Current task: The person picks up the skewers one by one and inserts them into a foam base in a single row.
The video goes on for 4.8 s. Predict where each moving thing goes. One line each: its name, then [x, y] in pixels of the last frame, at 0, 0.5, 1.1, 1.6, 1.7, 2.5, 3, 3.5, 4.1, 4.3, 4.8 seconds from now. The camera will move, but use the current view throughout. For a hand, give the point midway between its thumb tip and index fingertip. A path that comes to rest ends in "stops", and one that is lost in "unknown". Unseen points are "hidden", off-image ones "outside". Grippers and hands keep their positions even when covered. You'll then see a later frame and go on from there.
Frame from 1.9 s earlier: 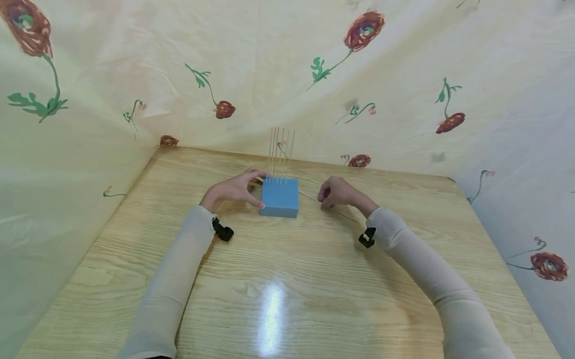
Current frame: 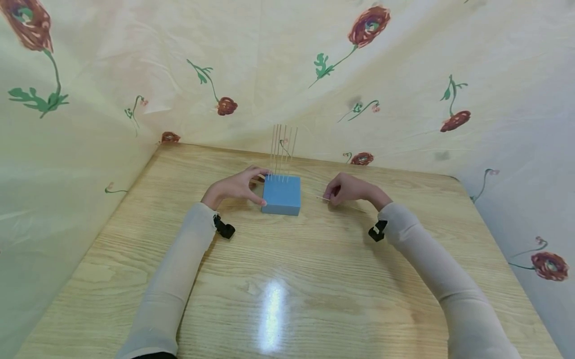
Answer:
thin wooden skewer: [332, 200] [331, 198] [329, 194] [329, 185] [328, 182] [323, 166] [318, 155] [311, 153] [307, 151] stops
right hand: [338, 201] [340, 198] [337, 190] [336, 180] [335, 177] [331, 164] [326, 156] [319, 153] [315, 152] stops

